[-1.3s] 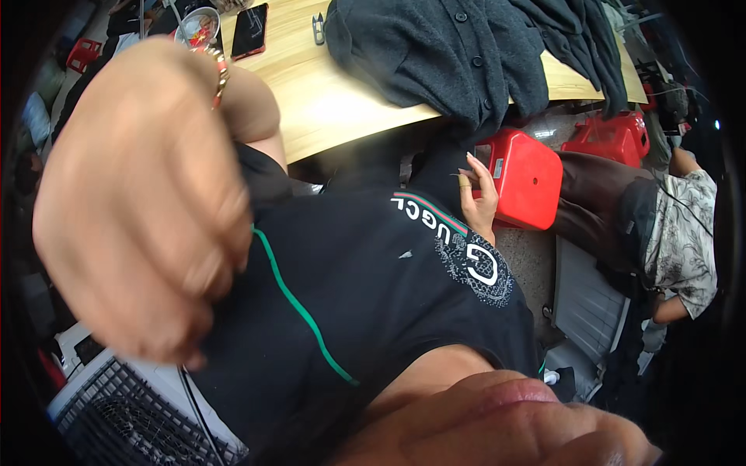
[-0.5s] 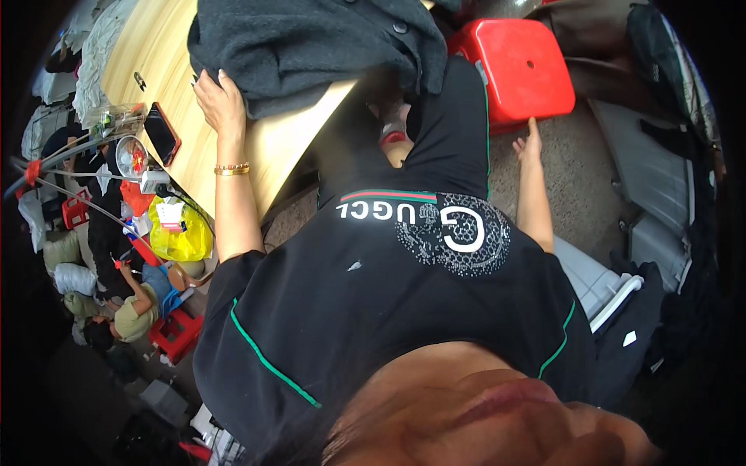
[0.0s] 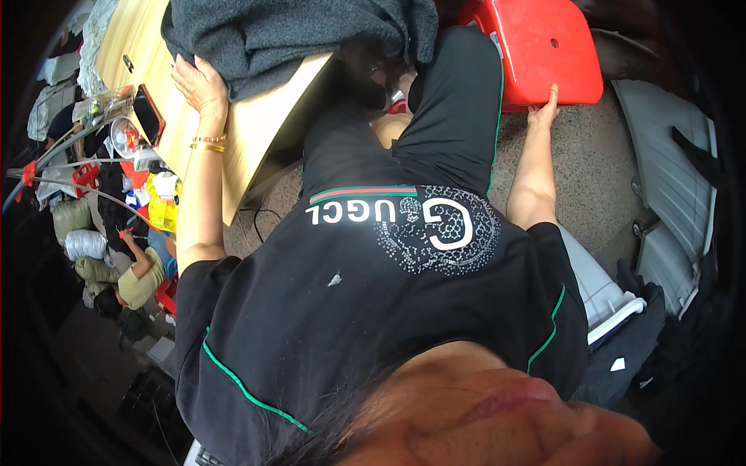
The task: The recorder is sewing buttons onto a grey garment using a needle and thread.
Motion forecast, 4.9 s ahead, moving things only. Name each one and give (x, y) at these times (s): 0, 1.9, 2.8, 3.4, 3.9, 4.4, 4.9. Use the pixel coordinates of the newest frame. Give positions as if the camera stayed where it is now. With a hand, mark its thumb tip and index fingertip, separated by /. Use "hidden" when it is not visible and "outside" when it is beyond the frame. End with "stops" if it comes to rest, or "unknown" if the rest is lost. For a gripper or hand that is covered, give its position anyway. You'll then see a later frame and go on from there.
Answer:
red plastic stool: (539, 52) (373, 87) stops
dark grey buttoned cardigan: (291, 35) (291, 35) outside (265, 12) (294, 17) (162, 123) (269, 33)
left hand: (200, 56)/(178, 55) (186, 54)/(186, 46) (181, 45)/(180, 41) (167, 96)/(169, 92) (189, 84)/(193, 82) unknown
right hand: (551, 84)/(557, 92) (563, 126)/(570, 121) outside outside unknown

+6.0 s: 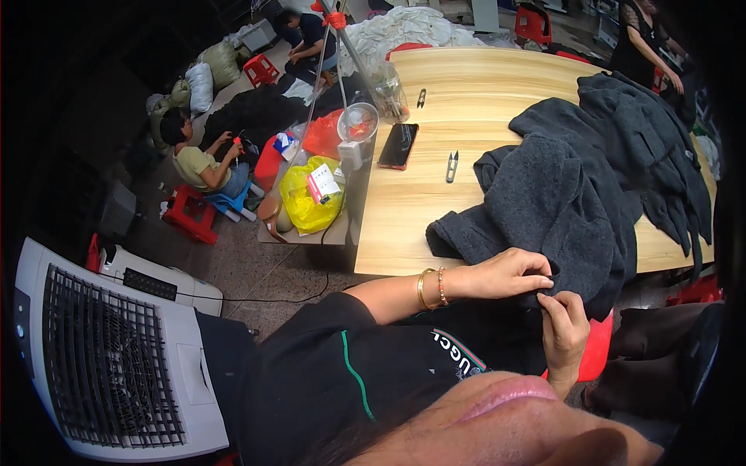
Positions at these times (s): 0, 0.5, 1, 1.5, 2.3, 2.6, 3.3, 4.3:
dark grey buttoned cardigan: (548, 216) (547, 209) (544, 214) (544, 206) (533, 215) (530, 213) (539, 222) (521, 242)
left hand: (547, 287)/(543, 281) (540, 307)/(552, 282) (538, 311)/(549, 284) (537, 300)/(546, 284) (526, 302)/(533, 289) (534, 297)/(537, 286) (515, 302)/(517, 289) (543, 271)/(545, 262)
right hand: (546, 306)/(547, 298) (551, 302)/(552, 292) (552, 304)/(554, 292) (548, 303)/(559, 283) (536, 306)/(555, 298) (545, 300)/(558, 295) (592, 321)/(593, 305) (535, 301)/(526, 283)

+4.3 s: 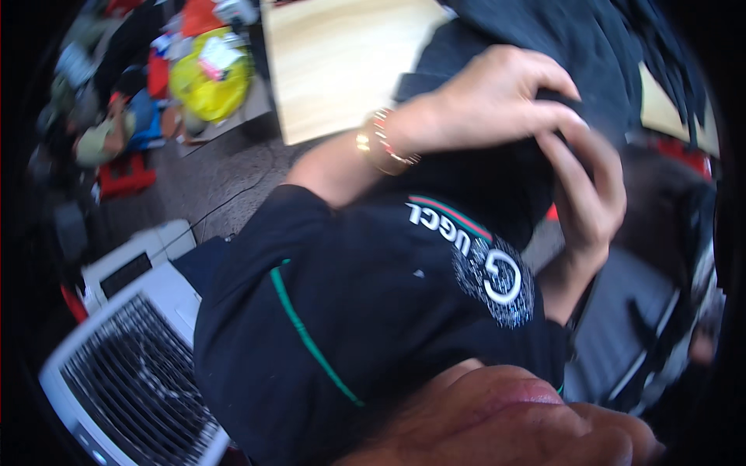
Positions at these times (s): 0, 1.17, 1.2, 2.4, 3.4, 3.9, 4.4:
dark grey buttoned cardigan: (530, 70) (530, 80) (536, 82) (549, 124) (582, 51) (567, 83) (539, 124)
left hand: (568, 118)/(567, 103) (531, 151)/(547, 133) (531, 149)/(546, 132) (533, 129)/(538, 112) (564, 137)/(564, 131) (551, 167)/(567, 129) (546, 150)/(563, 133)
right hand: (559, 158)/(550, 135) (550, 164)/(561, 133) (551, 164)/(562, 136) (583, 173)/(586, 158) (558, 183)/(554, 161) (569, 176)/(580, 159) (562, 172)/(568, 118)

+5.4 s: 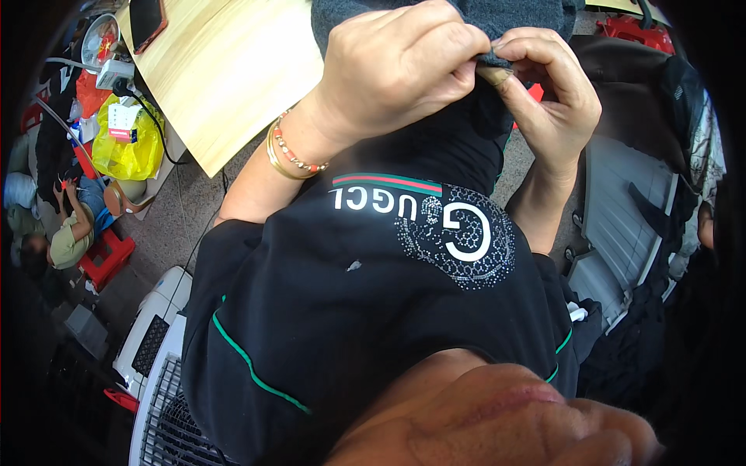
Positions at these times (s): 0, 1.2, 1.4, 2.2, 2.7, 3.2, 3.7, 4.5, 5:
dark grey buttoned cardigan: (478, 23) (484, 35) (490, 23) outside outside outside (474, 40) (583, 220) hidden
left hand: (461, 38)/(481, 42) (396, 54)/(401, 21) (486, 75)/(488, 58) (473, 101)/(481, 54) (443, 91)/(459, 59) (440, 67)/(456, 51) outside (513, 262)/(593, 221) (595, 295)/(626, 314)
right hand: (488, 66)/(498, 43) (546, 170)/(555, 140) (489, 156)/(472, 114) (504, 102)/(504, 80) (489, 94)/(481, 53) (490, 75)/(489, 58) (472, 131)/(468, 99) (509, 282)/(545, 225) unknown

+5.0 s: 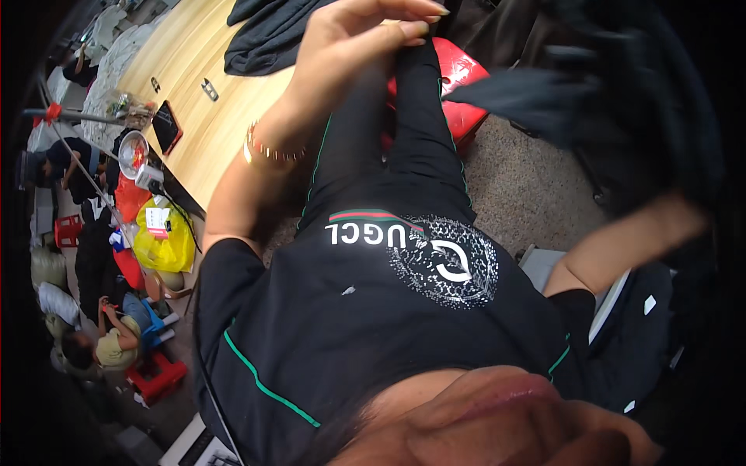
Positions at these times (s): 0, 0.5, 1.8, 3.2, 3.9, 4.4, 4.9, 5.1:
dark grey buttoned cardigan: (266, 37) (266, 37) outside (270, 24) (219, 52) (219, 34) (221, 17) (288, 107)
metal thread snips: (209, 89) hidden (429, 49) (435, 58) (424, 50) (415, 43) outside outside
left hand: (416, 36)/(436, 12) (263, 57)/(263, 53) (334, 42)/(314, 27) (254, 85)/(262, 55) (195, 135)/(185, 119) (298, 67)/(277, 59) (230, 93)/(240, 76) (156, 104)/(163, 89)

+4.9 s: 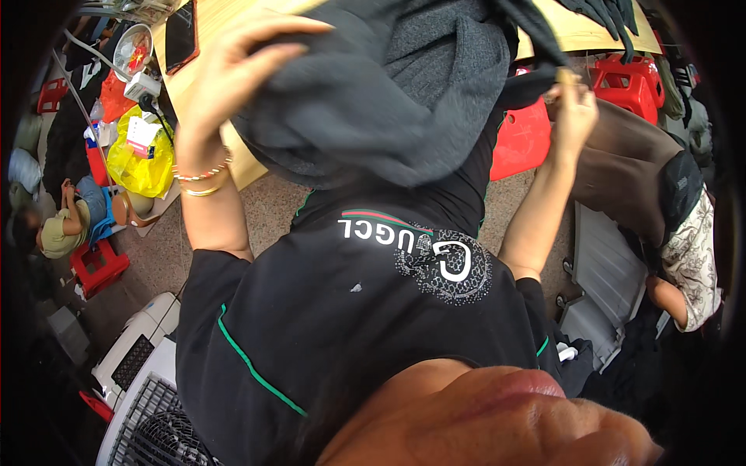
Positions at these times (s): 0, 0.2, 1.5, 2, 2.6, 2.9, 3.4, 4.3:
dark grey buttoned cardigan: (385, 93) (356, 88) (392, 77) (342, 83) (358, 94) (349, 125) (373, 132) (351, 126)
metal thread snips: (613, 90) (640, 85) (485, 27) (455, 29) (554, 78) (478, 151) (482, 137) hidden
left hand: (294, 48)/(319, 30) (187, 6)/outside outside (179, 34)/(211, 11) (203, 49)/(215, 48) (252, 81)/(244, 83) (309, 100)/(313, 87) (294, 58)/(302, 55)
right hand: (562, 74)/(560, 81) (625, 62)/(614, 55) (455, 23)/outside (429, 46)/(449, 10) (556, 71)/(553, 51) (483, 150)/(475, 127) (458, 125)/(470, 96) (499, 75)/(496, 70)

